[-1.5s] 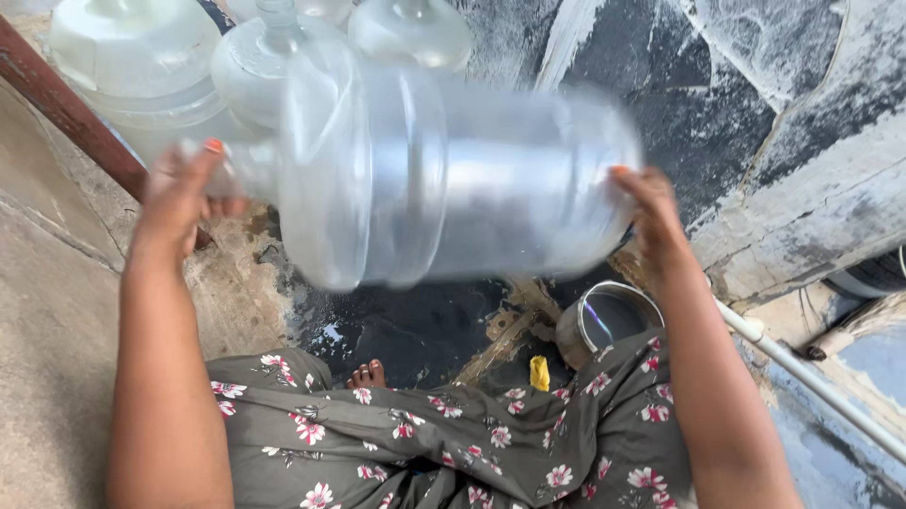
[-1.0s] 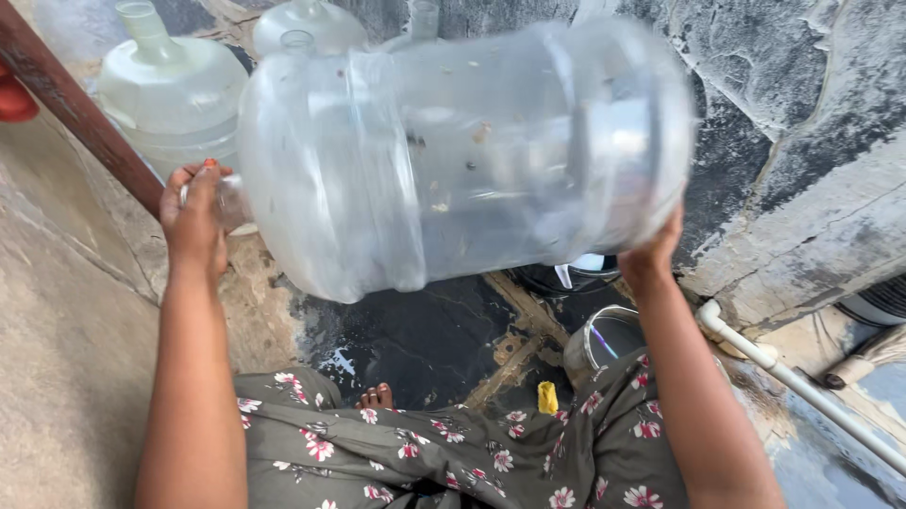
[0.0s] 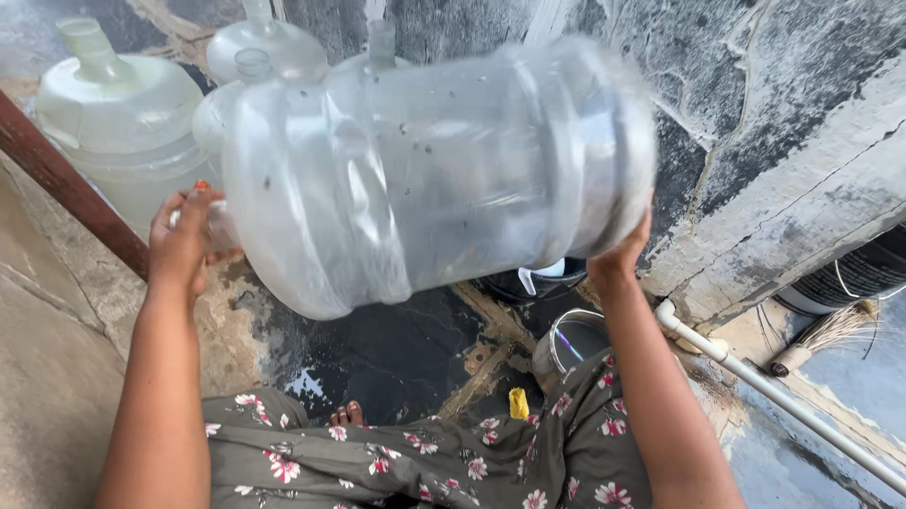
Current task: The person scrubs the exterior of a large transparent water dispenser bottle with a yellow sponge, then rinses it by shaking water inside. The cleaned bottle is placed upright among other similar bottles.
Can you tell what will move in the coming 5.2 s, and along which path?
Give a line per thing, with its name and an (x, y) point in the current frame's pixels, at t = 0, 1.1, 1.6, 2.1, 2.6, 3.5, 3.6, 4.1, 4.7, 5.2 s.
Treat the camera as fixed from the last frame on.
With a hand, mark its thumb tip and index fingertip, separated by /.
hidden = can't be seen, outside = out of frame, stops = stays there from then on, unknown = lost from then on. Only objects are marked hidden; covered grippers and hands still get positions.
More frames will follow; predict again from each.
large transparent water dispenser bottle: (432, 177) (412, 164) (404, 259) (445, 166) (410, 283) (409, 234) (413, 264) (404, 140) (316, 248) (326, 292)
left hand: (206, 190)/(196, 195) (145, 187)/(159, 178) (212, 225)/(205, 243) (181, 192)/(178, 193) (230, 247)/(229, 265) (182, 195)/(232, 241) (214, 216)/(231, 260) (100, 179)/(71, 134) (197, 177)/(148, 162) (400, 235)/(361, 177)
right hand: (653, 201)/(628, 178) (626, 182)/(587, 165) (545, 216)/(547, 226) (635, 190)/(606, 173) (539, 216)/(535, 239) (564, 185)/(548, 195) (532, 208)/(530, 215) (639, 186)/(584, 156) (495, 244)/(486, 258) (366, 283)/(376, 211)

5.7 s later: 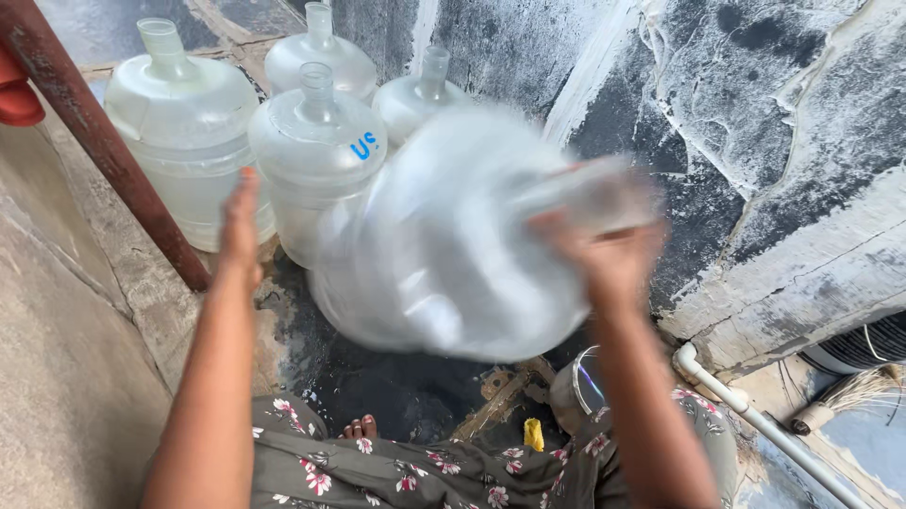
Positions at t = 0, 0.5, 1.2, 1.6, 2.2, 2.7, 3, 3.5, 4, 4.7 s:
large transparent water dispenser bottle: (453, 238) (465, 179) (490, 148) (458, 164) (475, 146) (452, 246) (453, 270) (485, 167) (444, 286) (475, 170)
left hand: (252, 172)/(246, 173) (284, 178)/(292, 176) (362, 255)/(294, 117) (339, 200)/(285, 137) (296, 181)/(281, 141) (336, 201)/(317, 191) (343, 220)/(328, 203) (346, 235)/(296, 135) (339, 229)/(299, 249) (345, 204)/(309, 143)
right hand: (566, 211)/(581, 186) (646, 241)/(617, 247) (728, 226)/(677, 197) (666, 214)/(626, 218) (730, 208)/(706, 201) (658, 221)/(622, 244) (640, 227)/(616, 263) (729, 211)/(702, 187) (624, 239)/(612, 282) (720, 214)/(690, 200)

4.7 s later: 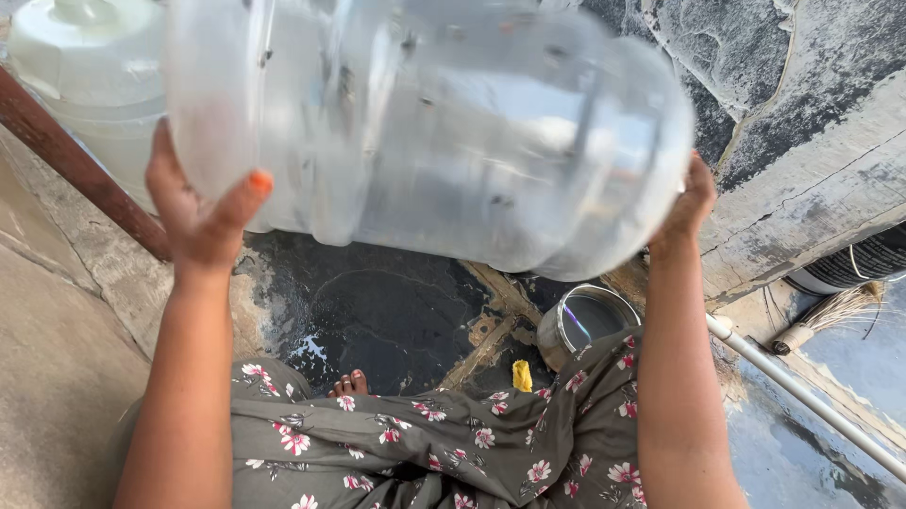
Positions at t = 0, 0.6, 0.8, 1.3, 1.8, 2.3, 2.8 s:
large transparent water dispenser bottle: (425, 127) (435, 141) (460, 129) (416, 253) (426, 119) (413, 254) (465, 122)
left hand: (265, 177)/(219, 106) (250, 174)/(216, 103) (259, 223)/(185, 85) (290, 186)/(269, 181) (248, 200)/(189, 104) (294, 199)/(274, 197) (260, 197)/(219, 102)
right hand: (694, 159)/(664, 146) (676, 168)/(654, 171) (746, 158)/(698, 142) (617, 187)/(593, 233) (723, 157)/(698, 132) (606, 178)/(592, 203) (738, 161)/(712, 138)

